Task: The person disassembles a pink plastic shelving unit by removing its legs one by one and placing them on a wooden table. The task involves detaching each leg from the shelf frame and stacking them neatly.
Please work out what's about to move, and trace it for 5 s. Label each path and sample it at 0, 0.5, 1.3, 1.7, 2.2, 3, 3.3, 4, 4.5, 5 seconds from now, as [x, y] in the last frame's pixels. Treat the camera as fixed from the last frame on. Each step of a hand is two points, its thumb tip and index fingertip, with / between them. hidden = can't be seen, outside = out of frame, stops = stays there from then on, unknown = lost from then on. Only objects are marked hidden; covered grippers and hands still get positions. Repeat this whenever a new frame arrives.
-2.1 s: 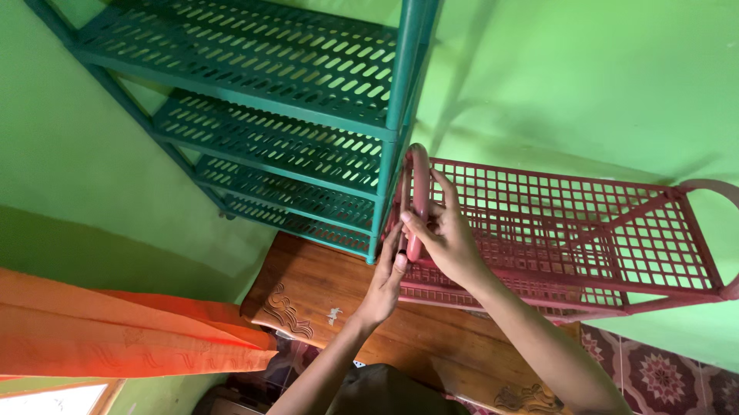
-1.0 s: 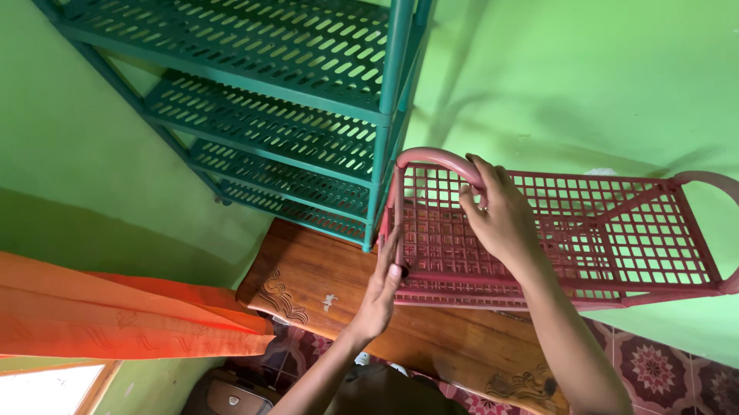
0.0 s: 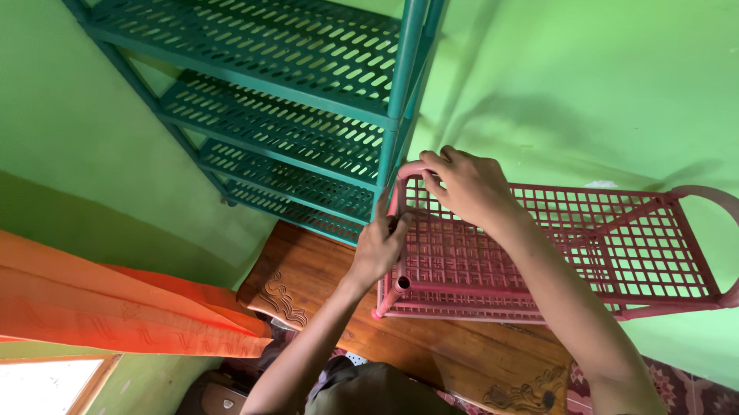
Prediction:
pink curved handle: [450, 175] [492, 183] [471, 188] [455, 180] [391, 193] [307, 246] [305, 249] [309, 235] [306, 225] [312, 228]
left hand: [406, 217]/[384, 186] [409, 204]/[394, 174] [414, 199]/[404, 171] [392, 193]/[402, 193] [325, 238]/[343, 246] [242, 277]/[250, 271] [249, 274]/[249, 268] [286, 257]/[278, 247] [282, 247]/[277, 231] [282, 278]/[281, 287]
right hand: [424, 172]/[426, 158] [412, 182]/[413, 174] [423, 191]/[434, 166] [442, 206]/[451, 168] [451, 229]/[440, 228] [350, 292]/[351, 277] [336, 287]/[348, 273] [331, 254]/[338, 242] [324, 254]/[335, 234] [335, 287]/[339, 294]

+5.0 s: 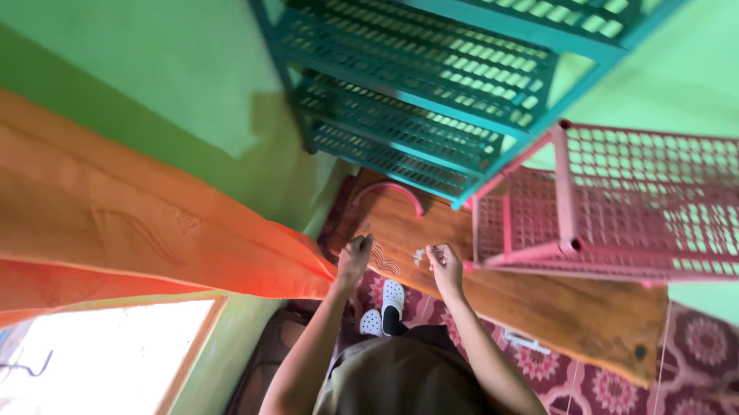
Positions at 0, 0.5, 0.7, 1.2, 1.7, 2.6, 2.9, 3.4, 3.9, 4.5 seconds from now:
pink lattice shelf panel: [681, 194] [681, 194] [681, 194] [687, 192] [682, 186] [712, 184] stops
pink plastic shelving unit: [600, 225] [600, 225] [600, 225] [609, 230] [605, 225] [619, 225] stops
left hand: [371, 237]/[367, 245] [475, 274]/[476, 248] [533, 270]/[519, 234] [554, 234]/[540, 216] [525, 195]/[520, 182] [620, 215]/[575, 198] outside outside outside outside
right hand: [428, 246]/[430, 252] [507, 298]/[504, 301] [562, 298]/[552, 295] outside/[736, 244] outside/[726, 250] [737, 275]/[723, 270] outside outside outside outside

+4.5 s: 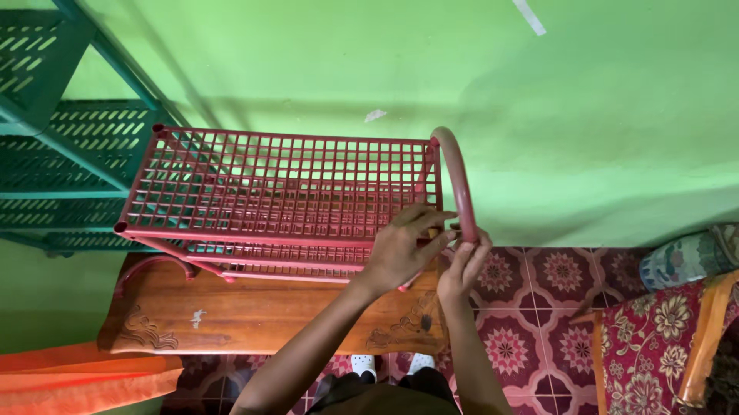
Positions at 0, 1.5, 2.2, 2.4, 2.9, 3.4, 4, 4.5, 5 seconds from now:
pink curved handle: [456, 171] [454, 155] [432, 192] [404, 218] [327, 317] [237, 353] [168, 304] [150, 265] [156, 259]
left hand: [452, 238]/[449, 216] [415, 127]/[410, 120] [392, 208]/[389, 211] [351, 251]/[352, 249] [290, 366]/[287, 362] outside/[195, 407] [116, 361]/[112, 359] [118, 310]/[109, 304] [129, 290]/[121, 282]
right hand: [468, 243]/[467, 226] [448, 158]/[438, 129] [488, 221]/[473, 221] [467, 262]/[448, 258] [388, 342]/[379, 335] [287, 376]/[291, 368] [225, 329]/[230, 318] [194, 290]/[199, 280] [181, 276]/[191, 262]

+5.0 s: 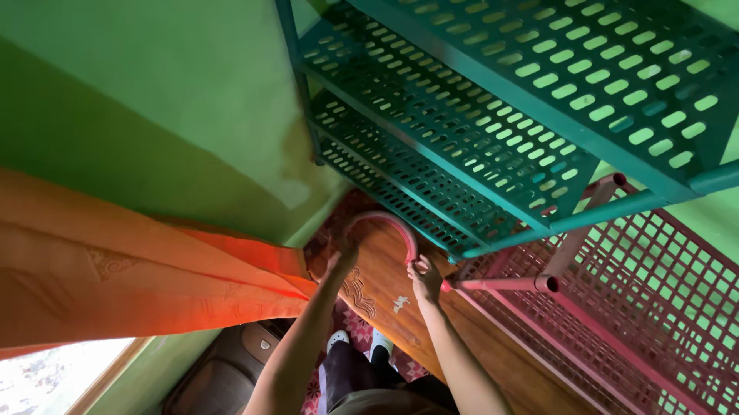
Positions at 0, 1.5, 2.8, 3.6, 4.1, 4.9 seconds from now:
pink curved handle: [385, 214] [400, 252] stops
pink lattice shelf panel: [681, 311] [681, 311] [735, 368] outside outside [732, 361]
left hand: [359, 233]/[353, 218] [429, 323]/[433, 311] [535, 282]/[539, 299] [548, 345]/[542, 343] outside outside
right hand: [408, 255]/[418, 245] [466, 359]/[462, 370] [582, 332]/[574, 286] [663, 405]/[715, 404] outside outside

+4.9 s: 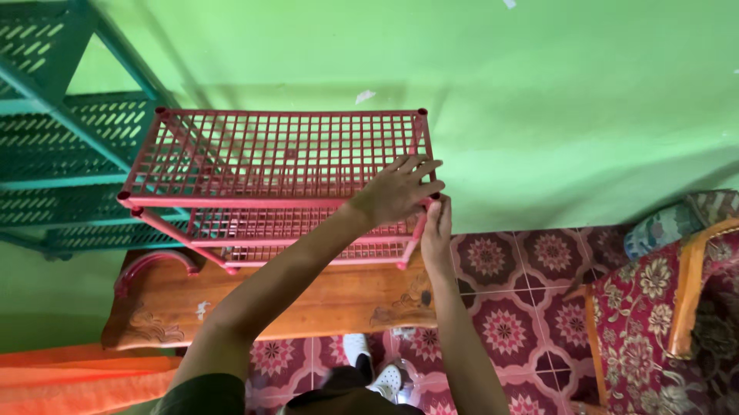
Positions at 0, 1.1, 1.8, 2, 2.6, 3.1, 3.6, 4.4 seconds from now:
pink lattice shelf panel: [291, 153] [286, 145] [280, 168] [280, 167] [282, 170] [288, 162] stops
left hand: [425, 212]/[439, 185] [453, 148]/[432, 110] [435, 130]/[419, 115] [434, 128]/[417, 116] [427, 111]/[409, 104] [378, 190]/[364, 179] [320, 287]/[314, 278] [180, 245]/[156, 239]
right hand: [437, 203]/[429, 192] [452, 139]/[441, 124] [410, 135]/[402, 126] [410, 132]/[401, 123] [421, 133]/[402, 135] [437, 192]/[440, 171] [391, 252]/[398, 238] [257, 254]/[253, 238]

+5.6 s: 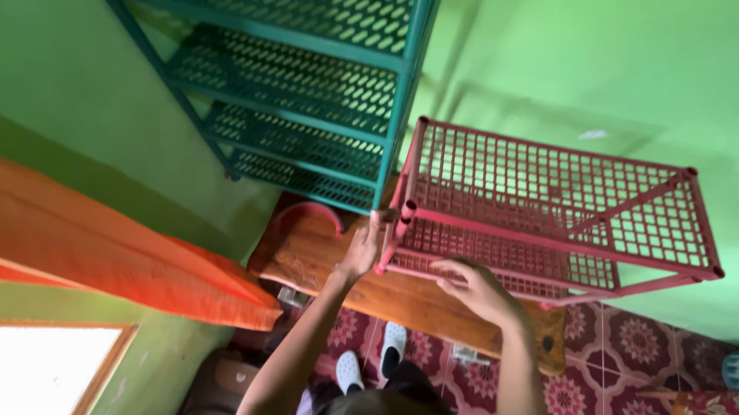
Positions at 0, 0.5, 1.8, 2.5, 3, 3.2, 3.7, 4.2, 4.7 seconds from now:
pink lattice shelf panel: [557, 193] [557, 193] [568, 196] [593, 187] [576, 238] [535, 246] [467, 280] [336, 271] [314, 238]
left hand: [372, 212]/[395, 216] [437, 152]/[419, 116] [430, 155]/[433, 150] [422, 155]/[430, 156] [404, 241]/[409, 216] [367, 275]/[377, 266] [377, 378]/[386, 328] [284, 292]/[291, 277] [265, 258]/[272, 249]
right hand: [438, 286]/[433, 270] [458, 117]/[459, 107] [428, 105]/[444, 134] [623, 273]/[624, 278] [586, 295]/[599, 288] [566, 303]/[587, 291] [453, 343]/[481, 318] [395, 341]/[393, 323] [412, 284]/[412, 275]

